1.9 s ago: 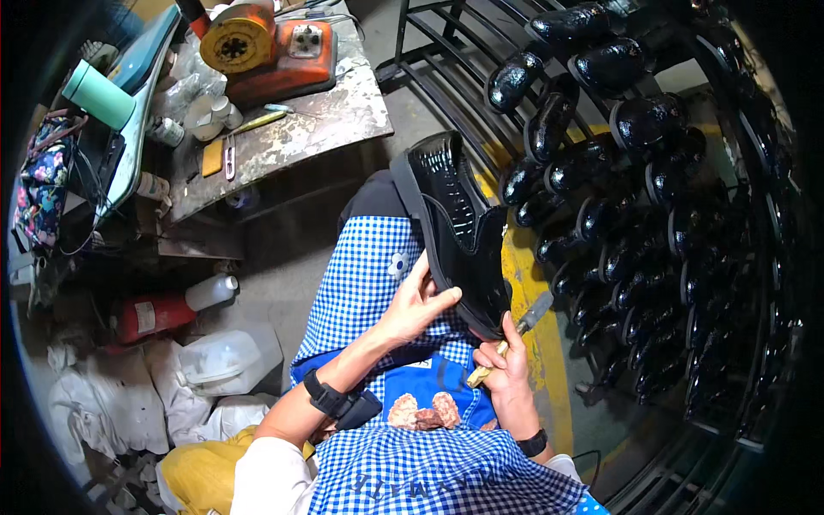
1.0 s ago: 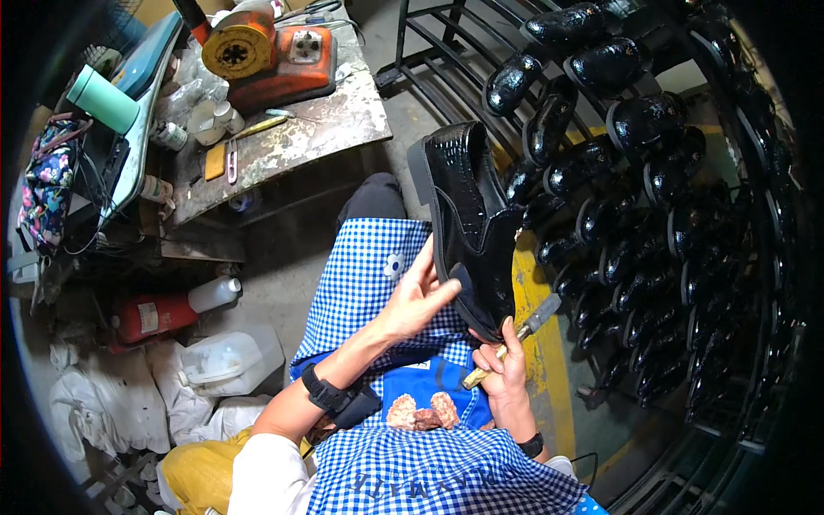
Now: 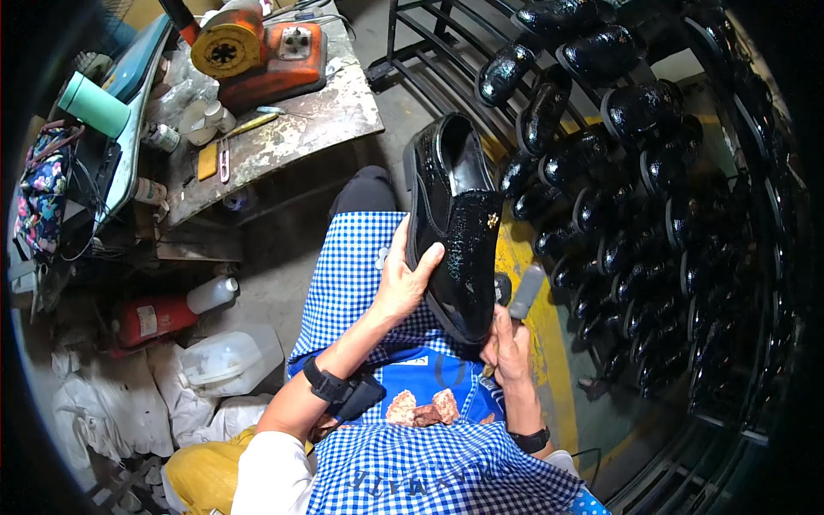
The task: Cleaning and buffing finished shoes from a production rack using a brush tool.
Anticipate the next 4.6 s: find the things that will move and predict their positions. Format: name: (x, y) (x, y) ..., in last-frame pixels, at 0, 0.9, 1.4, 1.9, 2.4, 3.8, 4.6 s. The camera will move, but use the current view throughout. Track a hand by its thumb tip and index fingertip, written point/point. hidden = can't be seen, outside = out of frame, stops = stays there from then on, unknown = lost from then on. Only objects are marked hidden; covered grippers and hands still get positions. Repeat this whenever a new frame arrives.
glossy black loafer: (457, 228) (452, 262) (454, 262) (451, 261) hidden (383, 311) (399, 278)
gray-tipped brush with wooden handle: (514, 319) (485, 328) (488, 322) (483, 317) (502, 302) (515, 254) (507, 261)
left hand: (442, 247)/(422, 213) (431, 274)/(415, 244) stops
right hand: (502, 312)/(482, 309) (490, 339)/(488, 319) (497, 330)/(489, 313) (495, 324)/(486, 307) (507, 312)/(499, 295) (490, 275)/(480, 233) (501, 270)/(511, 242)

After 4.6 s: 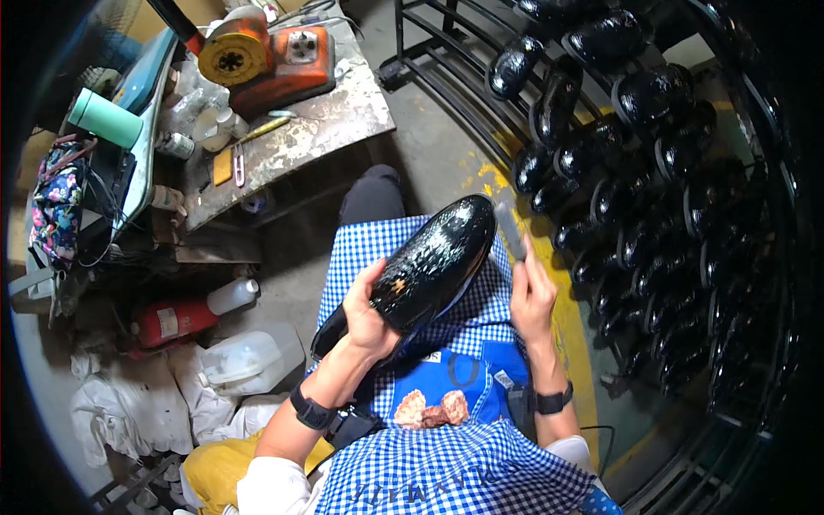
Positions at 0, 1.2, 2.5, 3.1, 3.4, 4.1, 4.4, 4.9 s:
glossy black loafer: (412, 277) (400, 270) (403, 277) (393, 271) (387, 269) (400, 291) (417, 280) (483, 285)
gray-tipped brush with wooden handle: (521, 257) (467, 266) (508, 228) (479, 255) (499, 240) (593, 255) (611, 283) (573, 344)
left hand: (370, 260)/(417, 253) (371, 256)/(415, 246) (378, 270)/(416, 259) (355, 261)/(395, 248) (342, 253)/(394, 243) (426, 308)/(437, 299) (458, 339)/(463, 331) (488, 362)/(500, 345)
right hand: (516, 267)/(525, 238) (473, 274)/(473, 239) (513, 245)/(513, 212) (492, 273)/(482, 251) (494, 262)/(490, 241) (577, 258)/(595, 237) (591, 271)/(593, 254) (537, 370)/(565, 314)

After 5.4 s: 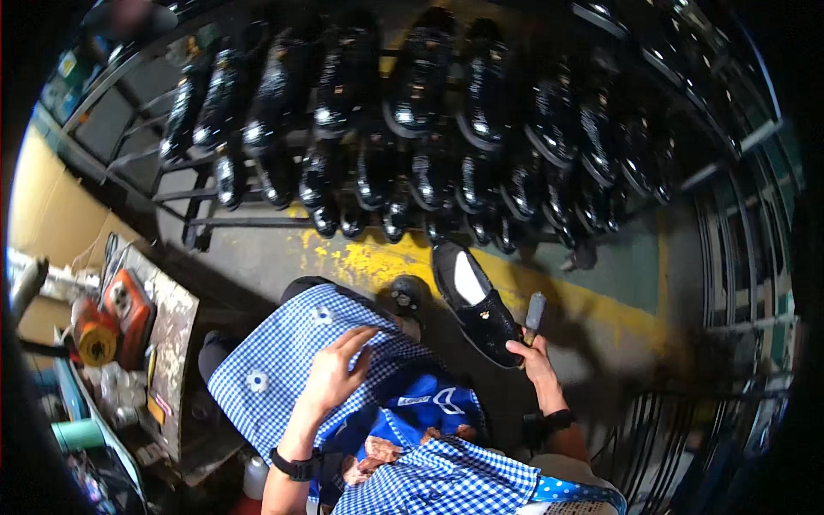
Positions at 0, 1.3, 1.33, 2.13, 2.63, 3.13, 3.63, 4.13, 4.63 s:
glossy black loafer: hidden hidden hidden (561, 294) (439, 291) (296, 336) (277, 353) (299, 339) (236, 326)
gray-tipped brush with wooden handle: (530, 330) (553, 275) (554, 276) hidden hidden (409, 318) (397, 330) (405, 318) (350, 309)
left hand: (367, 354)/(375, 331) (332, 293)/(336, 290) (333, 290)/(337, 287) (330, 300)/(335, 298) (327, 333)/(335, 327) (238, 371)/(240, 355) (210, 388)/(224, 363) (242, 378)/(233, 360) (194, 378)/(195, 354)
right hand: (509, 346)/(512, 334) (550, 268)/(544, 266) (551, 267)/(547, 266) (542, 328)/(530, 326) (505, 351)/(489, 338) (397, 340)/(405, 339) (390, 317)/(377, 349) (397, 309)/(388, 334) (339, 300)/(332, 316)

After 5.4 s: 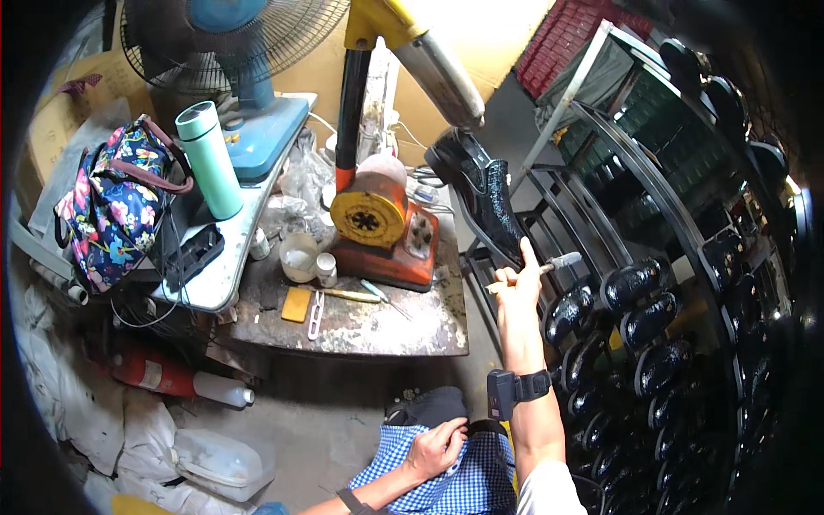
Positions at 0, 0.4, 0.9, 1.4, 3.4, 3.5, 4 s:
glossy black loafer: (482, 196) (480, 177) (487, 232) (492, 455) hidden hidden hidden
gray-tipped brush with wooden handle: (537, 272) (528, 242) (554, 368) (560, 467) outside outside outside
left hand: (459, 431)/(462, 421) (459, 430)/(459, 421) (453, 430)/(457, 422) (433, 414)/(464, 416) (512, 476)/(513, 480) (518, 478)/(520, 482) (595, 402)/(592, 402)
right hand: (526, 238)/(523, 255) (518, 208)/(511, 220) (509, 316)/(529, 290) (537, 486)/(554, 444) outside outside outside

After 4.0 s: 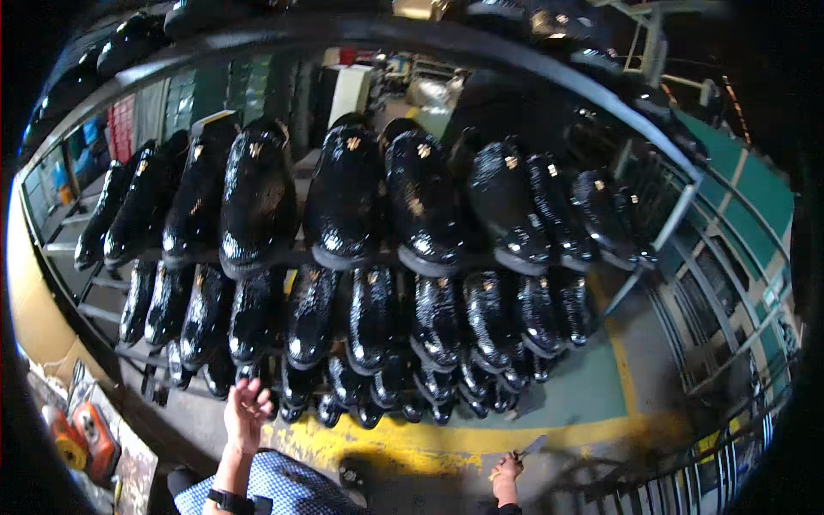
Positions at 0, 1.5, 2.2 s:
gray-tipped brush with wooden handle: (520, 456) (644, 359) outside
wheeled metal rack of black shoes: (367, 277) (339, 291) (377, 465)
left hand: (230, 386)/(246, 379) (256, 324)/(279, 324) outside
right hand: (511, 453)/(507, 456) (621, 342)/(615, 336) outside

